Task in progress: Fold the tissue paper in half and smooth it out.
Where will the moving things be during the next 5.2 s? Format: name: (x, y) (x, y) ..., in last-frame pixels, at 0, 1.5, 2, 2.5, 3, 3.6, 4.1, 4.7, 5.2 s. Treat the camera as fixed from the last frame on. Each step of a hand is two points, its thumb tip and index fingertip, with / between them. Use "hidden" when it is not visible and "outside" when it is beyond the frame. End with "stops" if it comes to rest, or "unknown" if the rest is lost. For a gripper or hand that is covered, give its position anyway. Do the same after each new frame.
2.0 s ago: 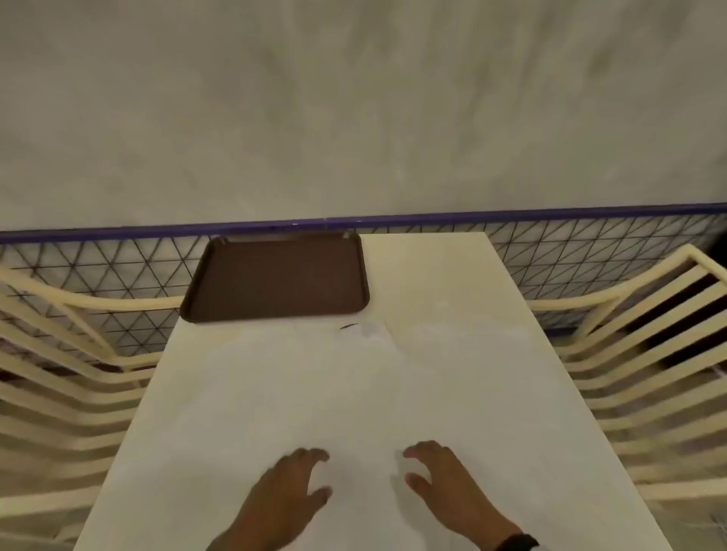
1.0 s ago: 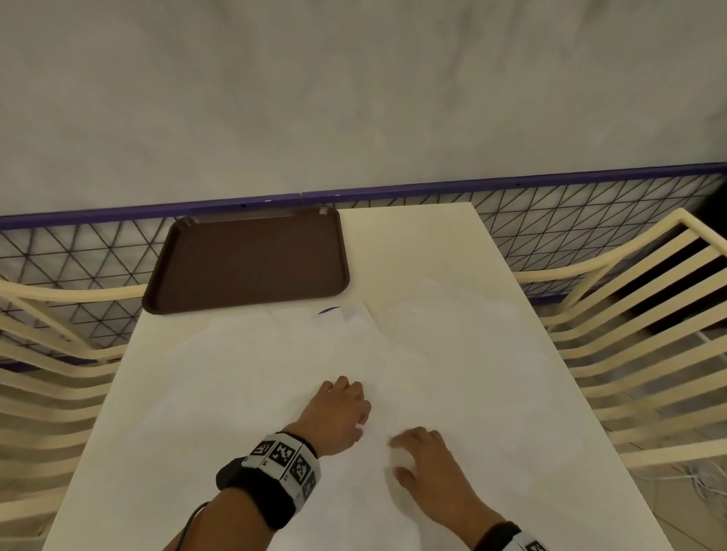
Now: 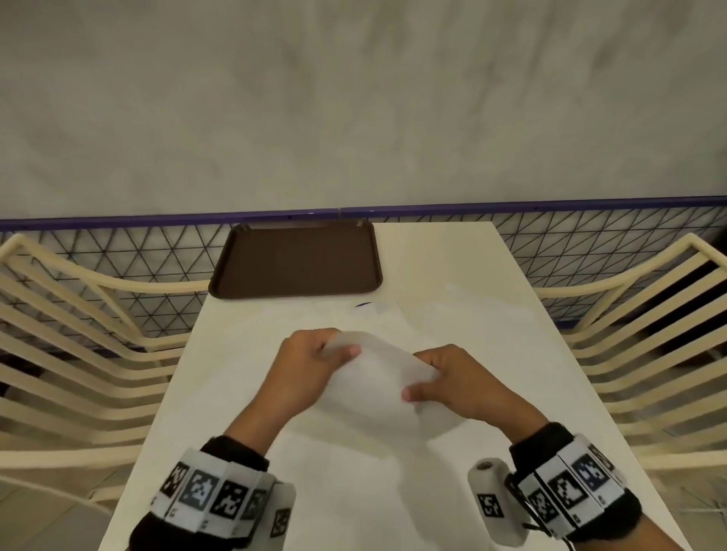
white tissue paper sheet: (381, 389) (382, 449) (387, 455) (388, 468) (384, 460) (390, 451) (250, 421) (195, 521) (193, 498)
left hand: (357, 341)/(353, 354) (338, 430)/(317, 444) (404, 516)/(393, 461) (369, 494)/(363, 457) (336, 521)/(324, 497) (360, 441)/(374, 409) (203, 408)/(197, 402) (157, 504)/(134, 519) (236, 439)/(230, 415)
right hand: (399, 394)/(406, 389) (431, 438)/(438, 430) (437, 438)/(442, 423) (408, 504)/(417, 508) (433, 473)/(419, 433) (422, 434)/(421, 433) (307, 409)/(315, 403) (253, 504)/(271, 493) (351, 444)/(349, 438)

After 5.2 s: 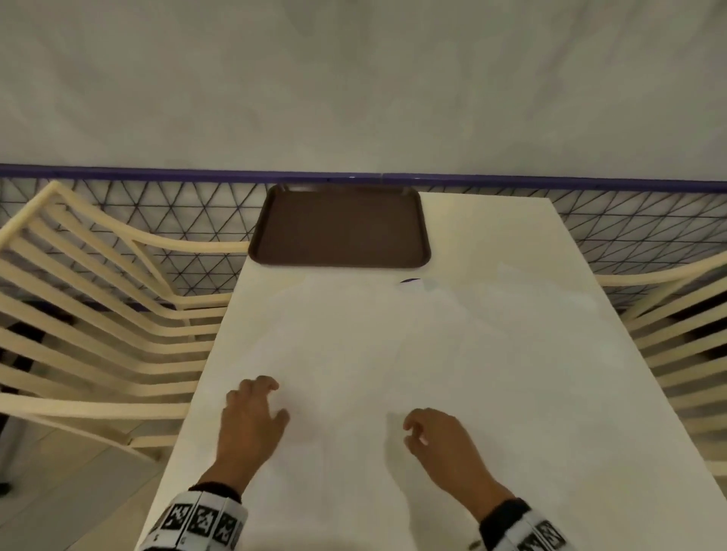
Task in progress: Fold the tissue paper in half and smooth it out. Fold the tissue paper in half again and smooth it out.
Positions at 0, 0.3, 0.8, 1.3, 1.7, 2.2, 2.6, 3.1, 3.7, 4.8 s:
white tissue paper sheet: hidden hidden (414, 316) (418, 310) (417, 299) (494, 314) (489, 331) (466, 338) (441, 446) (440, 460)
left hand: (284, 414)/(276, 388) (411, 354)/(411, 344) (475, 344)/(476, 309) (474, 340)/(476, 317) (482, 312)/(478, 307) (516, 310)/(515, 276) (473, 278)/(461, 286) (396, 312)/(399, 322) (380, 429)/(376, 431) (401, 479)/(390, 433)
right hand: (405, 430)/(401, 423) (489, 431)/(481, 412) (496, 434)/(480, 418) (501, 431)/(480, 420) (508, 401)/(497, 383) (495, 319)/(500, 319) (498, 354)/(516, 357) (526, 339)/(530, 333) (493, 440)/(499, 446) (482, 461)/(476, 467)

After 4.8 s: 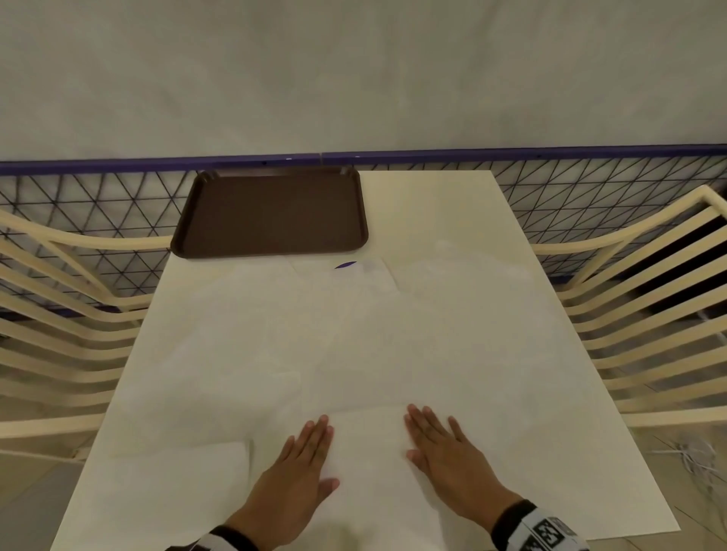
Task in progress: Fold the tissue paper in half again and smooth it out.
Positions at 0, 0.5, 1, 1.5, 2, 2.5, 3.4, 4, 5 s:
white tissue paper sheet: (369, 445) (362, 426) (360, 398) (187, 429) (140, 513) (148, 504) stops
white tissue paper sheet: hidden hidden hidden hidden hidden hidden (356, 418) (373, 418) (359, 366)
left hand: (331, 468)/(323, 422) (322, 461)/(315, 433) (346, 393)/(349, 370) (137, 415)/(119, 445) (103, 492)/(83, 512) (105, 502)/(87, 470) (330, 390)/(324, 400) (333, 370)/(329, 358) (289, 315)/(288, 321)
right hand: (410, 441)/(411, 447) (398, 389)/(388, 345) (385, 380)/(390, 389) (274, 404)/(278, 397) (239, 473)/(243, 469) (253, 466)/(256, 451) (430, 431)/(421, 426) (430, 430)/(426, 427) (429, 315)/(432, 320)

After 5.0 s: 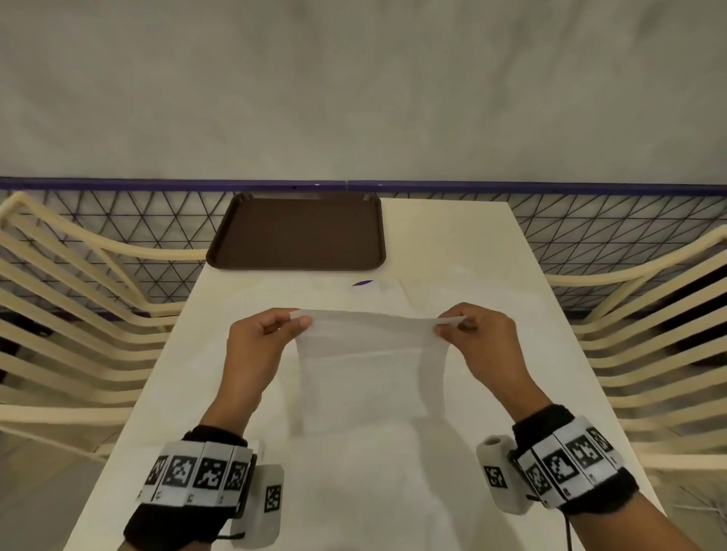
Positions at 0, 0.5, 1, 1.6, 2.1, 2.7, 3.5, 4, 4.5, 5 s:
white tissue paper sheet: (369, 369) (368, 485) (366, 421) (366, 443) (366, 431) (365, 421) (168, 484) (177, 487) (173, 475) (173, 475)
left hand: (309, 318)/(308, 323) (313, 468)/(317, 466) (315, 396)/(306, 378) (361, 477)/(359, 435) (329, 468)/(311, 461) (367, 398)/(368, 392) (120, 460)/(111, 477) (134, 476)/(113, 462) (264, 367)/(258, 360) (302, 348)/(288, 339)
right hand: (436, 328)/(439, 332) (429, 465)/(427, 467) (414, 401)/(425, 399) (378, 462)/(385, 423) (423, 460)/(428, 428) (403, 403)/(390, 363) (245, 453)/(253, 447) (248, 454)/(257, 443) (405, 421)/(398, 415) (414, 432)/(404, 424)

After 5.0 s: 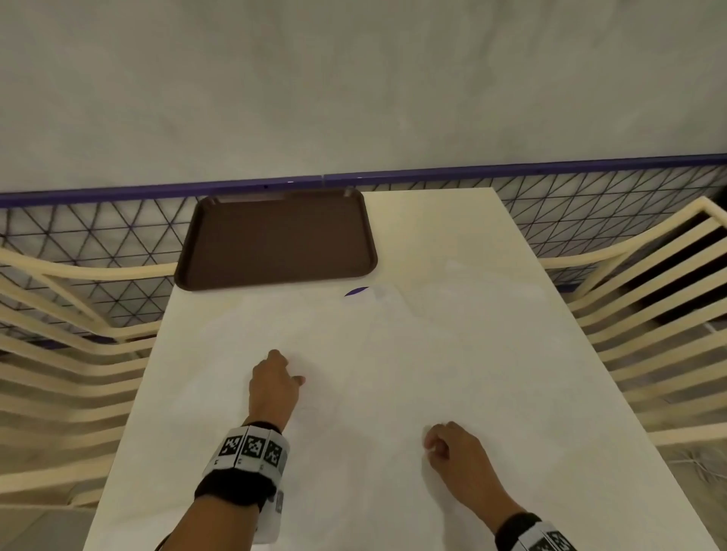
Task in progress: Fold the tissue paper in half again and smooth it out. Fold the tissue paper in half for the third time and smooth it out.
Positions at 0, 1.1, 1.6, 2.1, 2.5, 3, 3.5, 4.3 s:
white tissue paper sheet: (324, 392) (384, 428) (385, 383) (393, 521) (377, 439) (380, 458) (378, 455) (385, 451)
left hand: (300, 375)/(283, 366) (379, 358)/(370, 374) (311, 394)/(319, 394) (334, 511)/(329, 512) (322, 428)/(314, 428) (377, 489)/(375, 476) (331, 503)/(321, 487) (375, 429)/(373, 420)
right hand: (434, 455)/(425, 452) (408, 392)/(419, 393) (469, 376)/(472, 378) (459, 493)/(464, 502) (433, 422)/(438, 410) (409, 446)/(400, 411) (442, 499)/(443, 506) (428, 473)/(409, 403)

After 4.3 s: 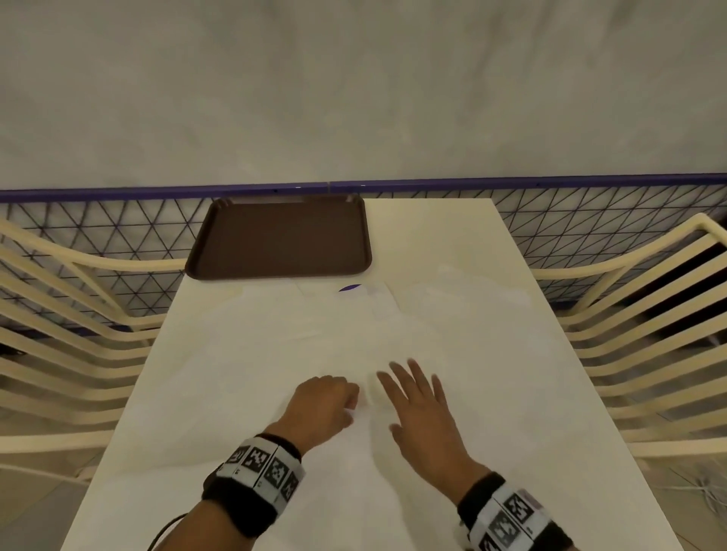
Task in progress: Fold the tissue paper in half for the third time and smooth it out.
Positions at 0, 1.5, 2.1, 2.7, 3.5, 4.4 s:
white tissue paper sheet: (361, 432) (155, 492) stops
white tissue paper sheet: hidden hidden (353, 342) (357, 338) (359, 359) (359, 353)
left hand: (351, 408)/(351, 400) (130, 490)/(111, 456) (357, 378)/(354, 359) (362, 384)/(365, 379) (358, 362)/(361, 364) (302, 332)/(282, 349)
right hand: (399, 453)/(385, 387) (274, 449)/(273, 434) (434, 432)/(434, 444) (433, 433)/(434, 442) (370, 367)/(368, 355) (423, 345)/(423, 355)

